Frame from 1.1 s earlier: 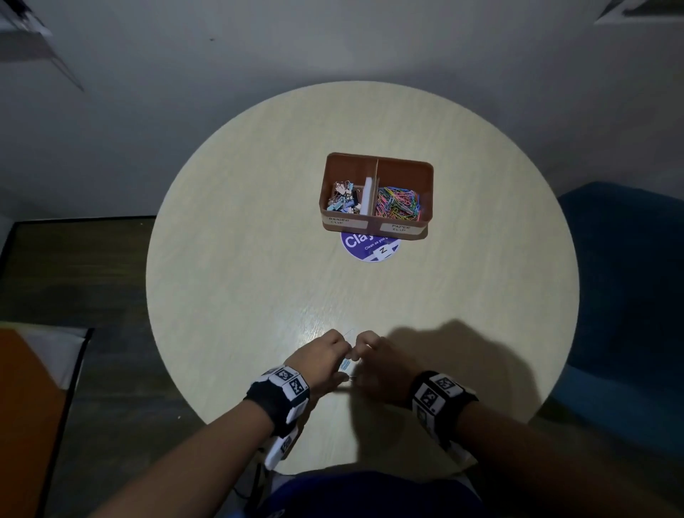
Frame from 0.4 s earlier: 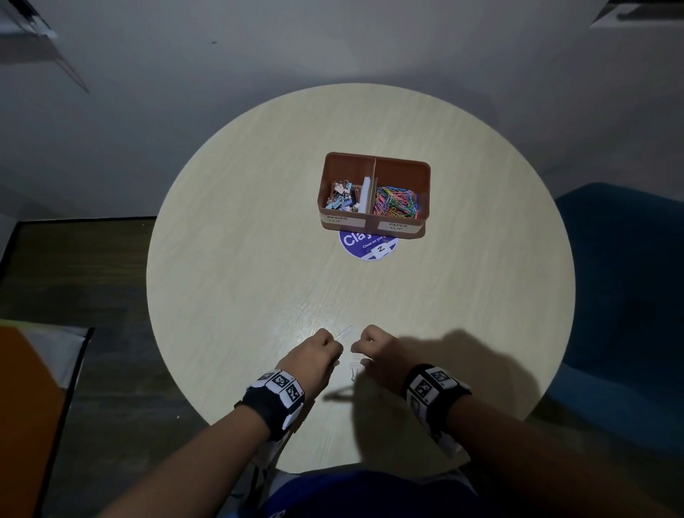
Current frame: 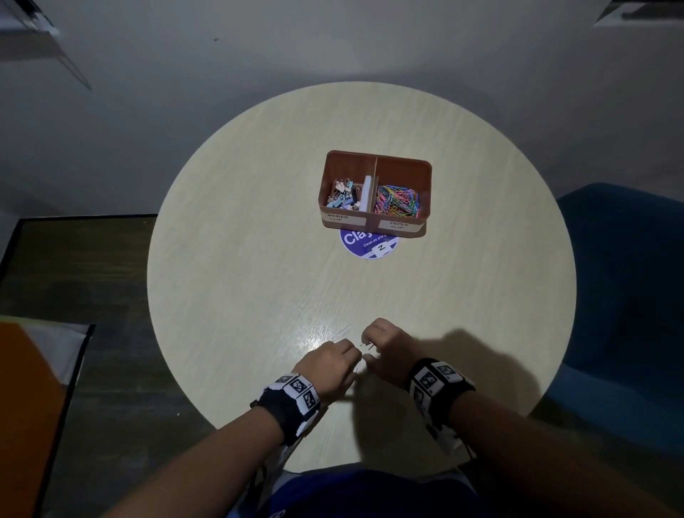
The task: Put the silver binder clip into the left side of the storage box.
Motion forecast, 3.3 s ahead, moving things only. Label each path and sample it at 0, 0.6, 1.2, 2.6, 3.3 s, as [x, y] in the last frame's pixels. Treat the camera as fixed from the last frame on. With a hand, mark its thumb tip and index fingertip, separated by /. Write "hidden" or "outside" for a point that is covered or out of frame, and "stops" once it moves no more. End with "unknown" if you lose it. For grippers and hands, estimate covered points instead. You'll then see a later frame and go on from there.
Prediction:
small silver clip: [354, 371] [342, 370] [319, 338] hidden hidden
small white clip: [368, 347] [369, 343] [356, 337] hidden hidden
left hand: [354, 373]/[353, 358] [339, 364]/[343, 363] [318, 337]/[321, 336] [343, 336]/[339, 329] [388, 200]/[382, 198]
right hand: [369, 360]/[368, 351] [369, 353]/[370, 346] [356, 344]/[355, 337] [384, 323]/[381, 300] [403, 326]/[396, 296]

